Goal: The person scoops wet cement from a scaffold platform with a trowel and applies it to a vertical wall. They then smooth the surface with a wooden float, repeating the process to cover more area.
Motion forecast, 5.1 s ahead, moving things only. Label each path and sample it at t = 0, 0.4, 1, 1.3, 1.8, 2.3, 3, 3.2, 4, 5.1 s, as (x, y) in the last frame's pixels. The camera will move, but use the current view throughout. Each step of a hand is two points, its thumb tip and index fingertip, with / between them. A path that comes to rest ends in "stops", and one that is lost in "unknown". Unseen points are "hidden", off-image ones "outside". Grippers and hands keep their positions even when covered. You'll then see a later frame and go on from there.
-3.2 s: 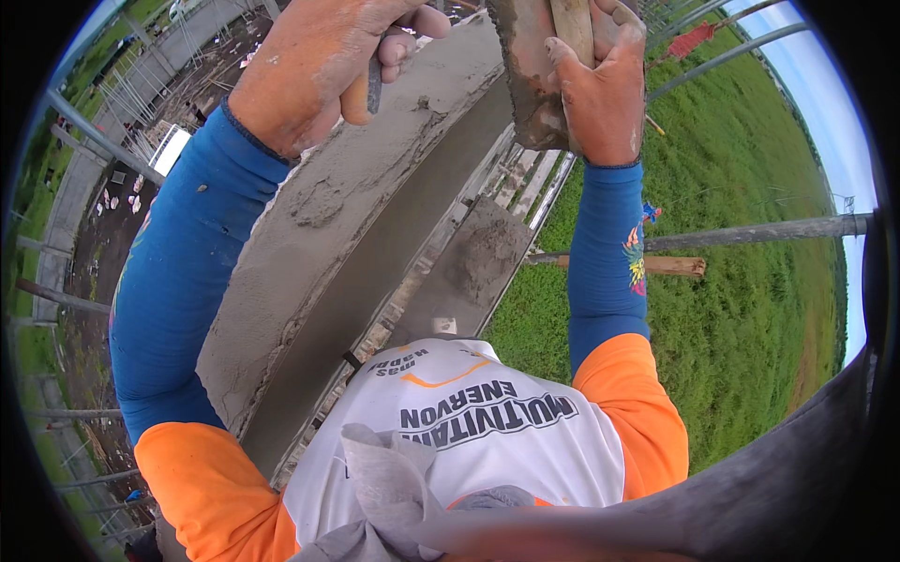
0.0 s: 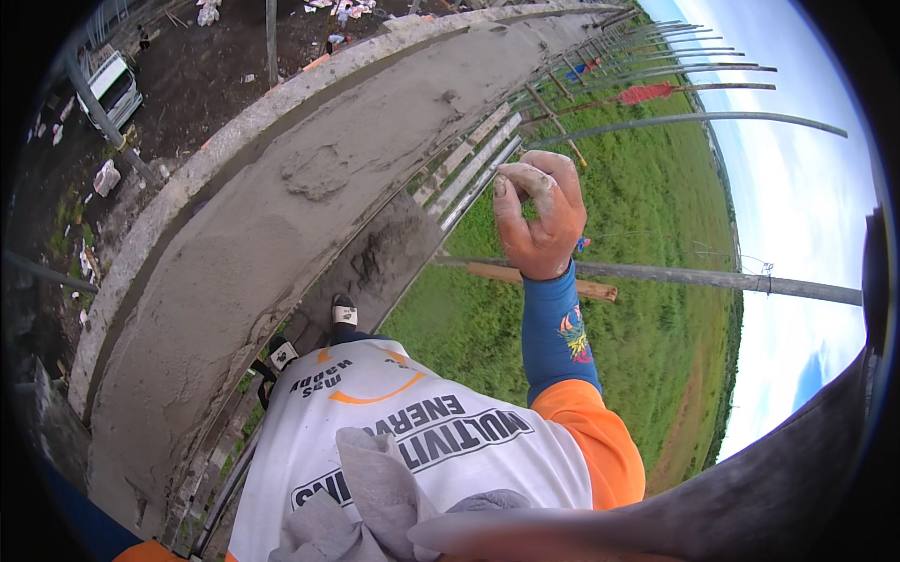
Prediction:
wooden float: hidden hidden hidden outside (642, 47) (579, 86) (536, 53) (539, 51) (450, 217) (417, 283)
pointed metal trowel: hidden hidden hidden hidden outside outside hidden hidden hidden (443, 232)
right hand: (500, 184)/(504, 168) (516, 176)/(520, 168) (464, 148)/(479, 128) (529, 54)/(611, 31) (592, 67)/(638, 67) (571, 102)/(589, 109) (543, 54)/(546, 58) (546, 52)/(545, 58) (454, 216)/(467, 215) (417, 268)/(412, 263)

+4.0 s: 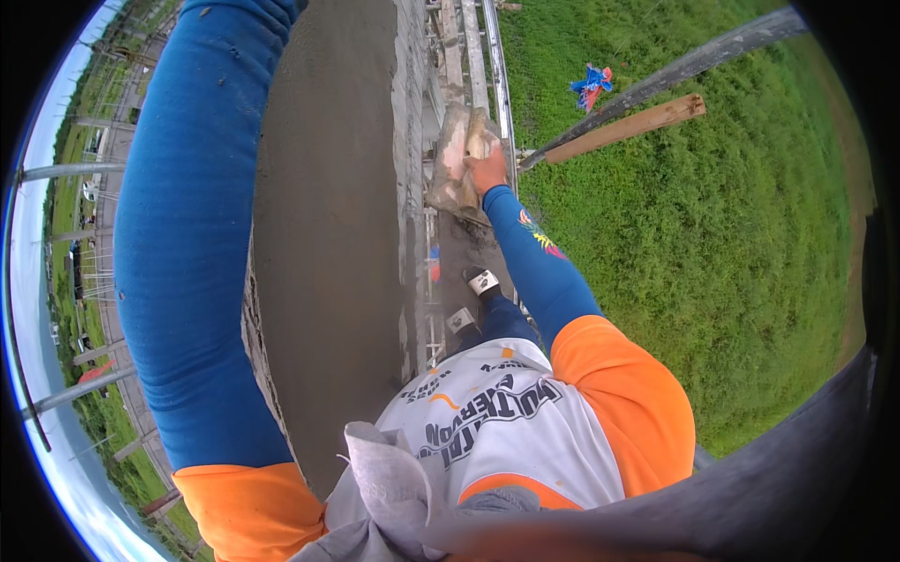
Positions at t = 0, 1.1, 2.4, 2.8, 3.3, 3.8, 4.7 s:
wooden float: (465, 159) (487, 247) (541, 295) (539, 293) (527, 280) (513, 195) (469, 149)
pointed metal trowel: hidden (471, 179) (465, 228) (469, 210) stops
left hand: outside (480, 207)/(466, 208) (471, 245)/(464, 246) (472, 221)/(469, 224) (467, 228)/(449, 240) outside (180, 159)/(199, 128)
right hand: (466, 156)/(480, 140) (474, 236)/(468, 233) (545, 298)/(542, 295) (543, 301)/(542, 299) (531, 290)/(532, 284) (518, 207)/(527, 187) (477, 158)/(489, 136)

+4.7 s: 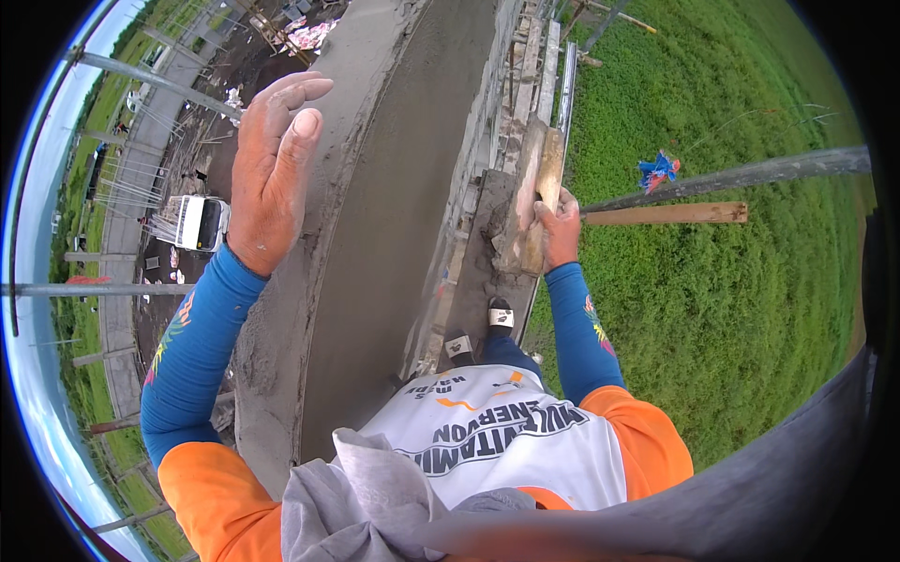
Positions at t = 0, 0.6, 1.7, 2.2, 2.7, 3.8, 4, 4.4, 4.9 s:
wooden float: (532, 194) (418, 159) (475, 41) (461, 18) (439, 199) (474, 68) (474, 88) (478, 146) (447, 178)
left hand: (304, 110)/(321, 85) (300, 135)/(306, 97) (205, 179)/(204, 152) (178, 197)/(186, 154) (182, 181)/(188, 150) unknown
right hand: (537, 204)/(552, 187) (423, 165)/(432, 157) (478, 26)/(490, 38) (471, 5)/(484, 14) (442, 186)/(447, 194) (478, 52)/(481, 46) (477, 72)/(481, 78) (481, 132)/(479, 138) (450, 165)/(450, 172)

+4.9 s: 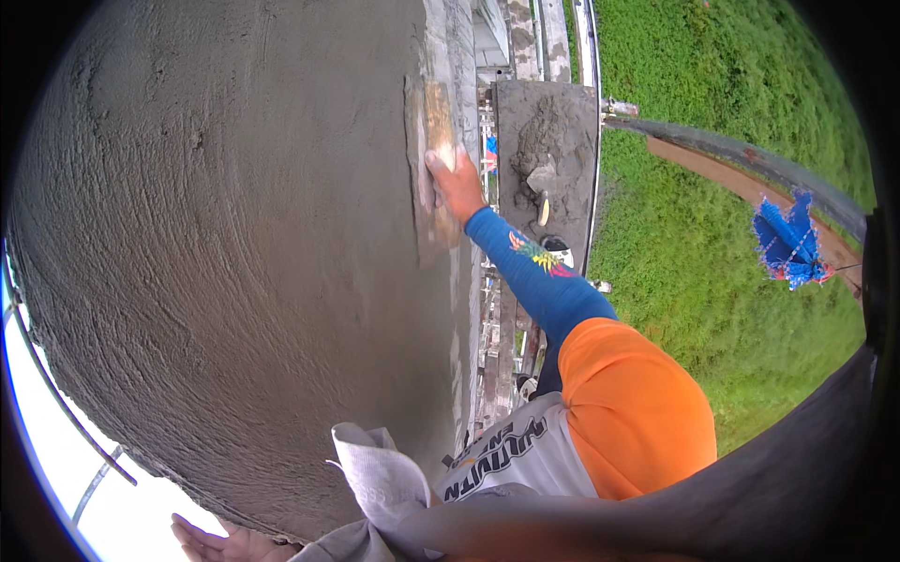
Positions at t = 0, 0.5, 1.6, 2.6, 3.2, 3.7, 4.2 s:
wooden float: (433, 166) (429, 68) (377, 108) (451, 180) (271, 142) (405, 127) (360, 108)
right hand: (429, 151)/(435, 148) (425, 49)/(430, 56) (367, 85)/(393, 71) (450, 150)/(458, 154) (280, 152)/(315, 92) (393, 117)/(415, 110) (347, 81)/(378, 71)

